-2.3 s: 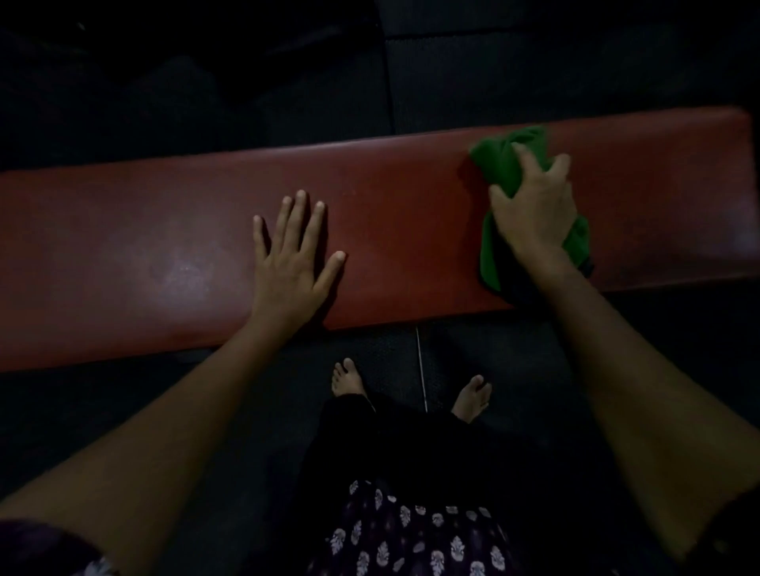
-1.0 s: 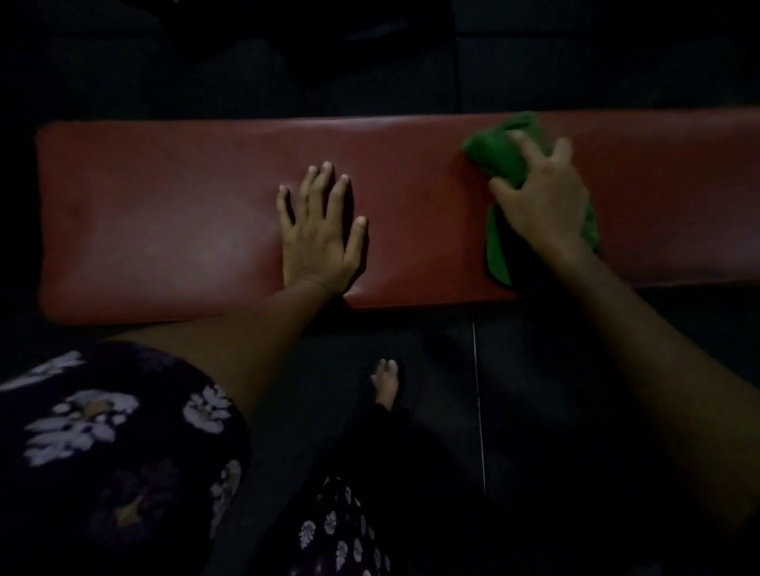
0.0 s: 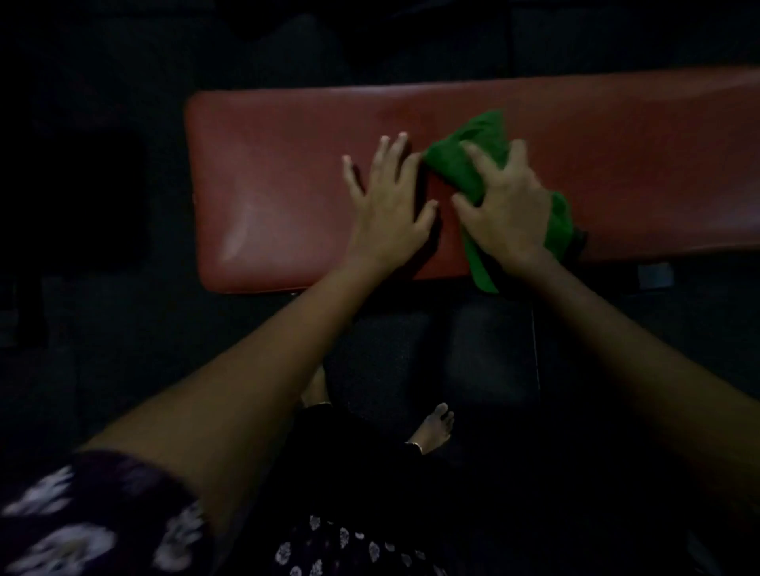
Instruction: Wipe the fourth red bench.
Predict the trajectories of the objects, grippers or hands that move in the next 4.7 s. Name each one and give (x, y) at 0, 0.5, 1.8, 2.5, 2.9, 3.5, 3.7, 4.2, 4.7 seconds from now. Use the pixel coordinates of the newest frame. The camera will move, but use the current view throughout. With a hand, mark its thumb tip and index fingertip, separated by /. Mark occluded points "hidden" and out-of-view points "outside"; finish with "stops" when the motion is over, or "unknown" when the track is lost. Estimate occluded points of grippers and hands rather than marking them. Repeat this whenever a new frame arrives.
green towel: (493, 194) (410, 171) (357, 289) (334, 294) (377, 293) (522, 276) (477, 284) (519, 278) (582, 275)
left hand: (416, 198)/(397, 149) (287, 205)/(273, 158) (280, 197)/(276, 154) (326, 209)/(333, 159) (482, 223)/(515, 176) (494, 215)/(516, 178) (493, 215)/(513, 177) (496, 214)/(514, 174) (512, 206)/(509, 176)
right hand: (455, 198)/(467, 146) (377, 173)/(374, 117) (320, 284)/(373, 284) (349, 287)/(387, 290) (391, 285)/(424, 283) (523, 270)/(549, 277) (480, 273)/(500, 278) (539, 264)/(555, 272) (602, 261)/(618, 270)

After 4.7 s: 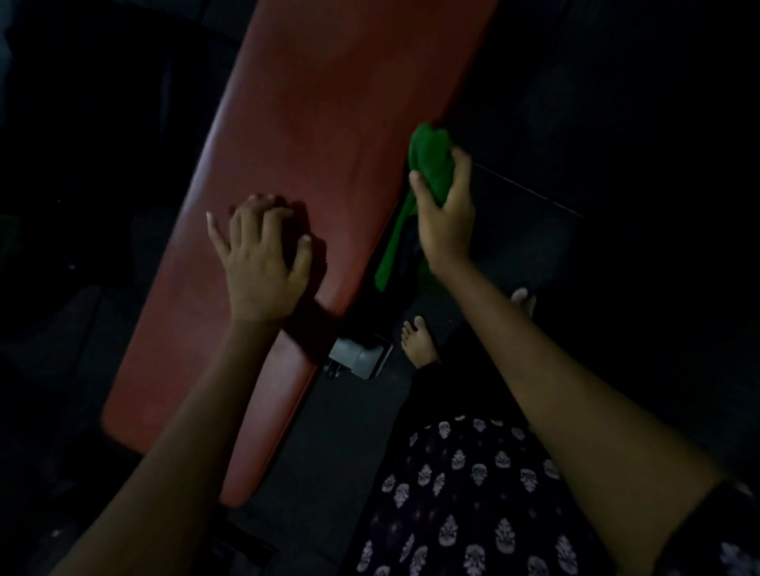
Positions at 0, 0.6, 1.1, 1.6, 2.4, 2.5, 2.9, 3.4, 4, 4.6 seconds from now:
green towel: (422, 190) (461, 107) (507, 9) outside hidden hidden hidden outside outside outside
left hand: (306, 235)/(285, 212) outside outside outside unknown
right hand: (415, 169)/(442, 146) (452, 92)/(473, 84) outside outside unknown

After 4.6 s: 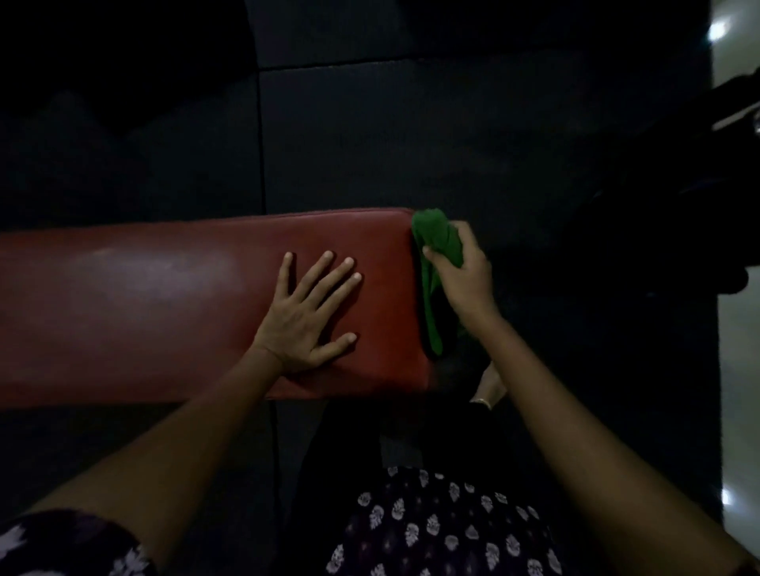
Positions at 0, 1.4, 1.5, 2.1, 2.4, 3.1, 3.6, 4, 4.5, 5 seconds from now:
green towel: (437, 271) (433, 206) (431, 205) (345, 202) (341, 202) (290, 203) (258, 203) (222, 211) (179, 219) (86, 213)
left hand: (359, 327)/(356, 268) (325, 228)/(271, 240) (324, 227)/(270, 240) (321, 233)/(271, 239) (252, 252)/(217, 260) (211, 249)/(177, 271) (211, 247)/(180, 273) (213, 248)/(189, 273) (41, 265)/(6, 286) (7, 251)/outside
right hand: (426, 249)/(430, 237) (411, 211)/(391, 199) (399, 208)/(379, 199) (349, 209)/(315, 206) (363, 212)/(330, 204) (290, 212)/(261, 207) (266, 212)/(241, 207) (243, 211)/(215, 216) (189, 225)/(153, 220) (74, 219)/(68, 221)

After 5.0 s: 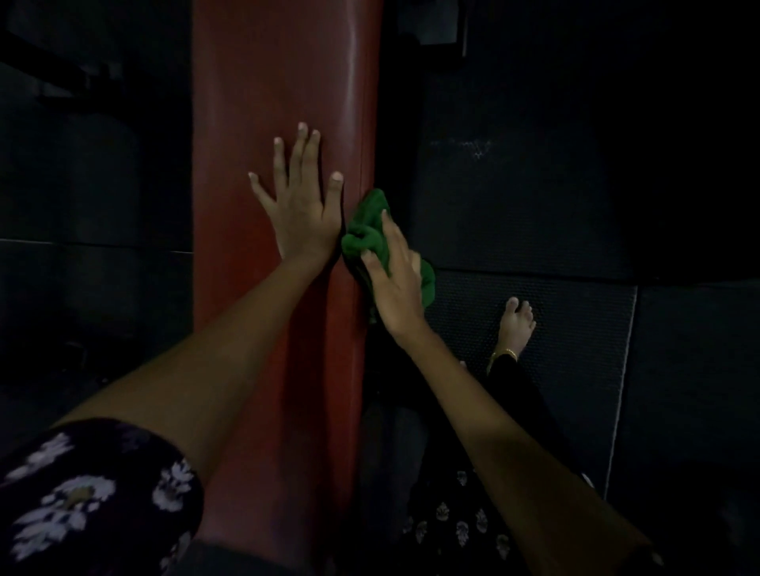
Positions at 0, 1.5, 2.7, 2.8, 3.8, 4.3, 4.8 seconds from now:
green towel: (378, 249) (389, 69) outside outside outside outside outside
left hand: (336, 171)/(311, 132) (331, 21)/outside outside outside unknown
right hand: (361, 254)/(380, 212) (382, 54)/(390, 20) outside outside outside outside outside

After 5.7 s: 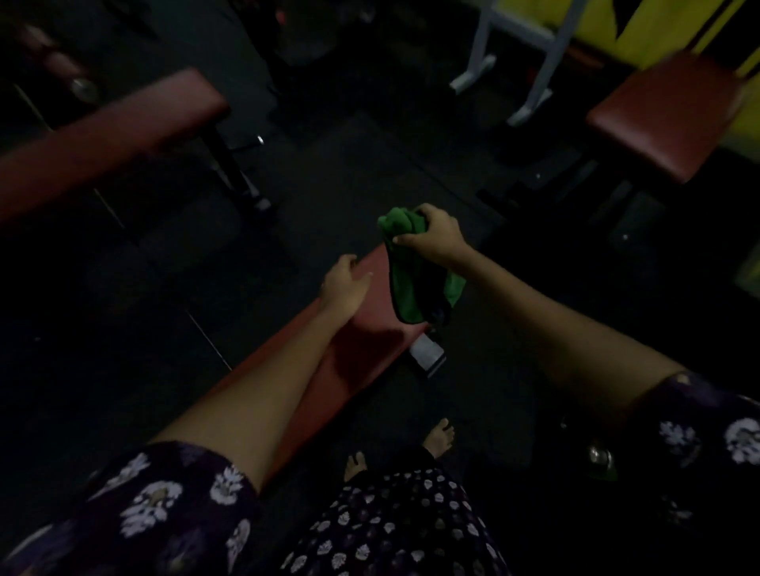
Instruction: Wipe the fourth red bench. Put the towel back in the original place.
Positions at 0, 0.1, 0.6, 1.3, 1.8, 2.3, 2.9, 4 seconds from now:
green towel: (418, 267) (397, 257) (259, 258) outside outside hidden hidden hidden
left hand: (364, 272)/(349, 255) (336, 267)/(319, 249) (144, 307)/(110, 292) outside unknown
right hand: (392, 237)/(409, 217) (370, 228)/(388, 203) (196, 258)/(196, 206) outside unknown

